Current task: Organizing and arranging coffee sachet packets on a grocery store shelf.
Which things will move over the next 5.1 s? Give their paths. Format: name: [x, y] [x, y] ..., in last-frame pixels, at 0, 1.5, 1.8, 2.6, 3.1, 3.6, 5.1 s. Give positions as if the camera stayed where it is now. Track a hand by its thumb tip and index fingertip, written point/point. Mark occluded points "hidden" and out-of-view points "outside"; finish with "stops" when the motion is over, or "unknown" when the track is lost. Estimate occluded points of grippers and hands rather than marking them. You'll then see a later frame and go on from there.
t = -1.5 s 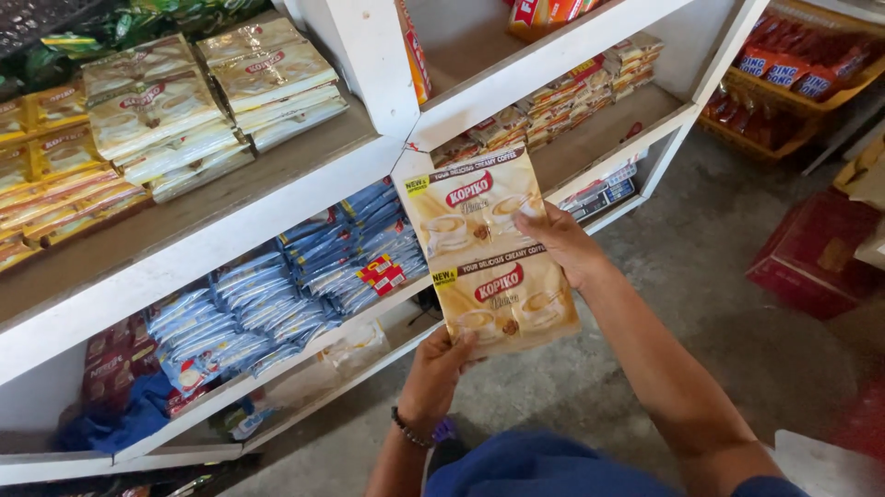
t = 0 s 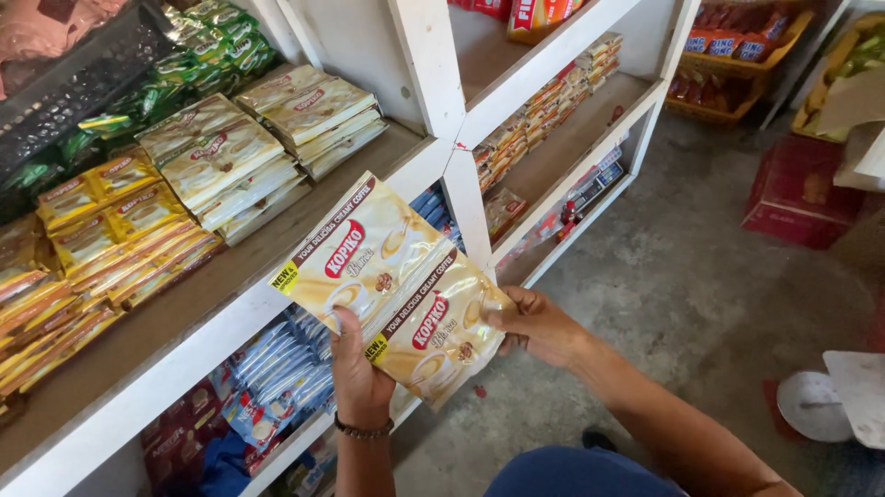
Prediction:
cream Kopiko Blanca sachet bundle: [397, 293] [429, 258] [444, 271] [442, 295] [457, 302] [477, 307] [473, 313]
left hand: [339, 313]/[361, 288] [365, 275]/[390, 250] [384, 274]/[407, 254] [377, 296]/[411, 271] [396, 305]/[425, 284] [427, 310]/[441, 299] [456, 301]/[426, 298]
right hand: [492, 318]/[481, 312] [473, 361]/[464, 354] [467, 335]/[461, 351] [522, 312]/[515, 313] [553, 265]/[524, 273] [512, 288]/[508, 267] [506, 289]/[507, 292]

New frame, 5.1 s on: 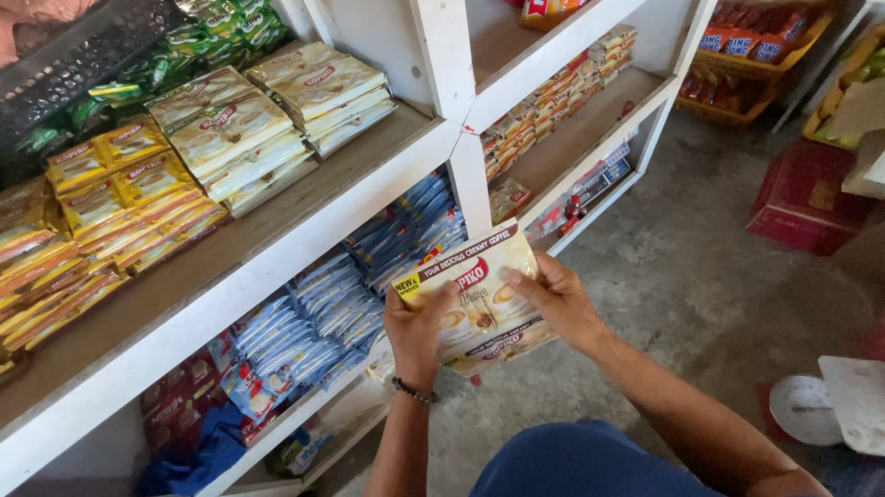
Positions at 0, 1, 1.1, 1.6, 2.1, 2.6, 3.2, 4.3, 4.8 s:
cream Kopiko Blanca sachet bundle: [474, 300] [496, 287] [495, 287] [486, 279] [484, 274] [512, 255] [534, 347] [508, 276] [500, 282]
left hand: [457, 288]/[428, 284] [441, 294]/[463, 293] [435, 295]/[455, 287] [421, 287]/[440, 277] [420, 280]/[442, 271] [498, 328]/[489, 324] [499, 353]/[508, 349] [469, 297]/[479, 288] [459, 296]/[467, 285]
right hand: [508, 276]/[508, 280] [530, 259]/[529, 257] [530, 261]/[530, 257] [525, 284]/[527, 260] [529, 274]/[527, 250] [545, 229]/[547, 210] [562, 339]/[555, 348] [539, 266]/[535, 246] [538, 255]/[541, 259]

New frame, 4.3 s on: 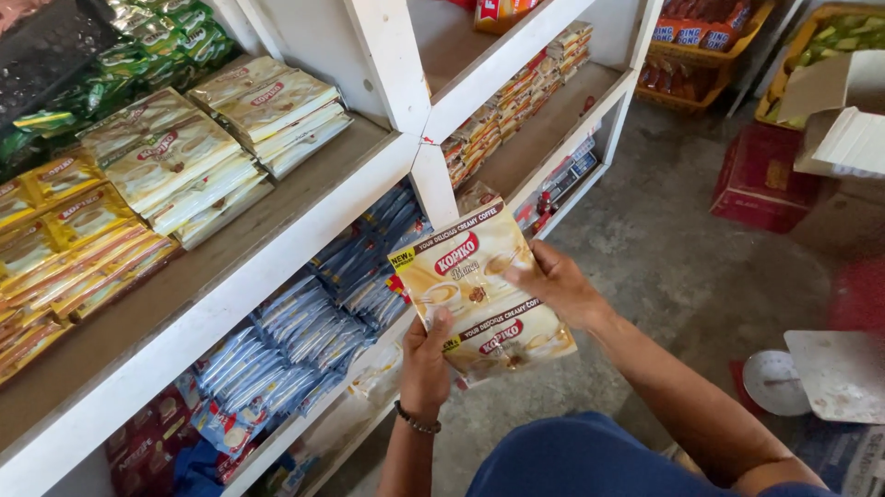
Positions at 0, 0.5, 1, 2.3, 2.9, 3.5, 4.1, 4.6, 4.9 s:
cream Kopiko Blanca sachet bundle: [480, 290] [472, 295] [467, 291] [468, 238] [495, 264] [571, 301] [560, 313] [535, 309] [504, 268]
left hand: [441, 315]/[451, 304] [432, 313]/[440, 299] [416, 312]/[427, 295] [415, 258]/[413, 245] [448, 283]/[437, 272] [541, 317]/[543, 304] [535, 341]/[529, 327] [512, 344]/[512, 328] [526, 351]/[521, 342]
right hand: [510, 277]/[505, 256] [508, 265]/[512, 269] [504, 257]/[501, 264] [548, 266]/[539, 255] [560, 279]/[553, 268] [593, 282]/[579, 282] [589, 294]/[565, 280] [571, 283]/[549, 276] [548, 243]/[533, 226]

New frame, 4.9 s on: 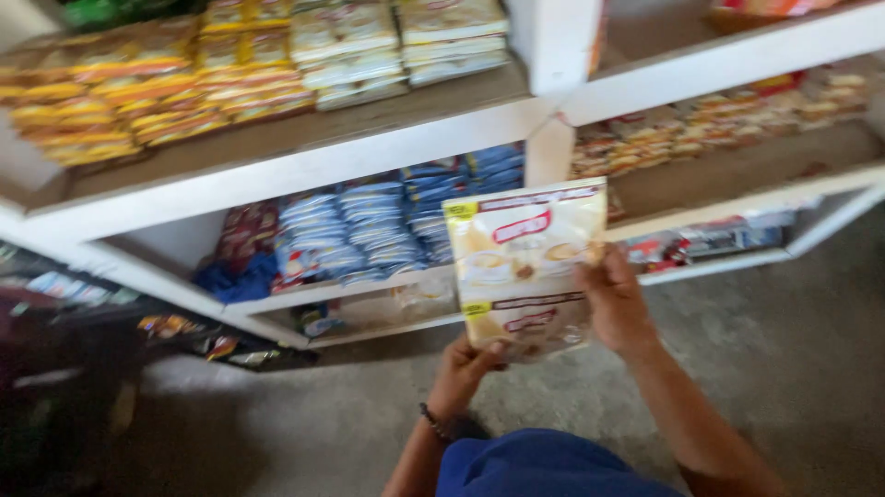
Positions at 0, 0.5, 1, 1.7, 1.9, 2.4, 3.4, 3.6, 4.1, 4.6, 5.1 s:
cream Kopiko Blanca sachet bundle: [527, 269] [458, 234] [382, 196] [354, 181] [343, 197] [346, 196] [340, 228] [344, 198] [359, 189] [338, 175] [333, 109]
left hand: [498, 349]/[503, 340] [434, 321]/[450, 313] [360, 286]/[375, 284] [333, 254]/[344, 235] [320, 221]/[333, 205] [315, 213]/[324, 200] [317, 256]/[333, 249] [320, 227]/[330, 209] [332, 195]/[338, 185] [303, 181]/[311, 169] [287, 92]/[296, 80]
right hand: [580, 273]/[578, 249] [508, 214]/[503, 195] [440, 179]/[440, 165] [404, 172]/[411, 161] [392, 187]/[398, 176] [400, 205]/[404, 189] [387, 236]/[389, 240] [398, 207]/[399, 205] [415, 191]/[413, 183] [399, 209]/[398, 206] [417, 173]/[426, 165]

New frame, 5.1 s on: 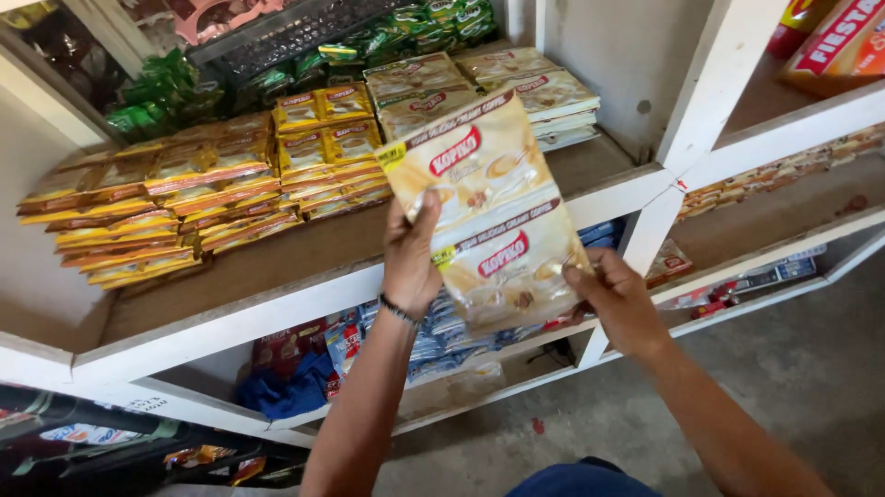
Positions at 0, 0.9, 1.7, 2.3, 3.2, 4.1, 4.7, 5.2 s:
cream Kopiko Blanca sachet bundle: [487, 214] [528, 46] [515, 82] [528, 75] [528, 66] stops
left hand: [429, 199]/[424, 182] [485, 13]/outside [468, 59]/[471, 48] [530, 52]/[508, 34] [465, 101]/[445, 93] [415, 204]/[380, 187] [217, 238]/[204, 206] [98, 183]/[83, 177]
right hand: [571, 273]/[572, 260] [594, 83]/[602, 54] [566, 110]/[571, 99] [539, 111]/[543, 91] [535, 114]/[537, 84] [519, 127]/[521, 100] [245, 175]/[216, 149] [178, 187]/[158, 151]

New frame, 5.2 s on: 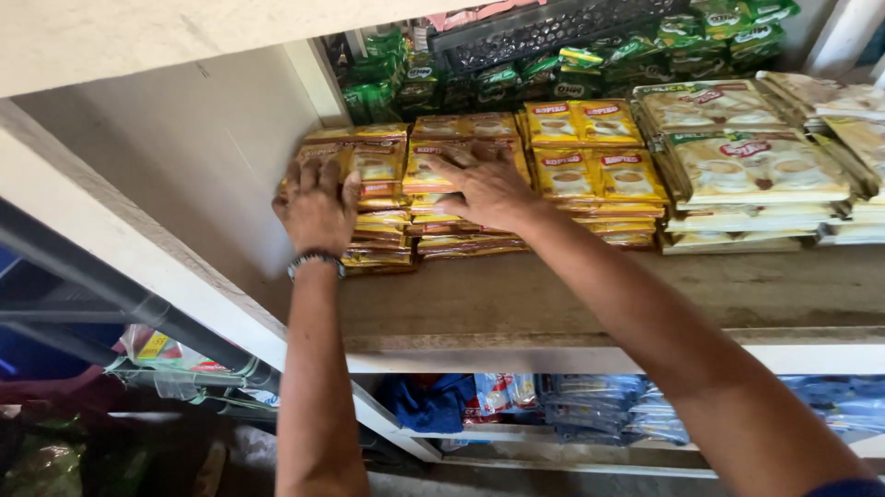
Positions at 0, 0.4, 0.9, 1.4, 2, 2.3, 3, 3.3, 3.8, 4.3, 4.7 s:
yellow Kopiko Brown sachet strip: [351, 155] [351, 155] [345, 151] [341, 155] [338, 145] [304, 115] [410, 265] [531, 337] [856, 451] outside outside
left hand: [354, 176]/[335, 165] [335, 177]/[328, 155] [325, 219]/[289, 193] [332, 225]/[313, 190] [333, 234]/[322, 188] [338, 227]/[326, 194] [474, 377]/[488, 320] [491, 417]/[527, 341] outside/[835, 450] outside/[832, 449] outside
right hand: [433, 199]/[421, 156] [427, 184]/[428, 154] [326, 201]/[317, 160] [325, 182]/[313, 149] [340, 172]/[308, 136] [318, 129]/[299, 99] [420, 341]/[433, 291] [582, 476]/[569, 345] outside outside outside

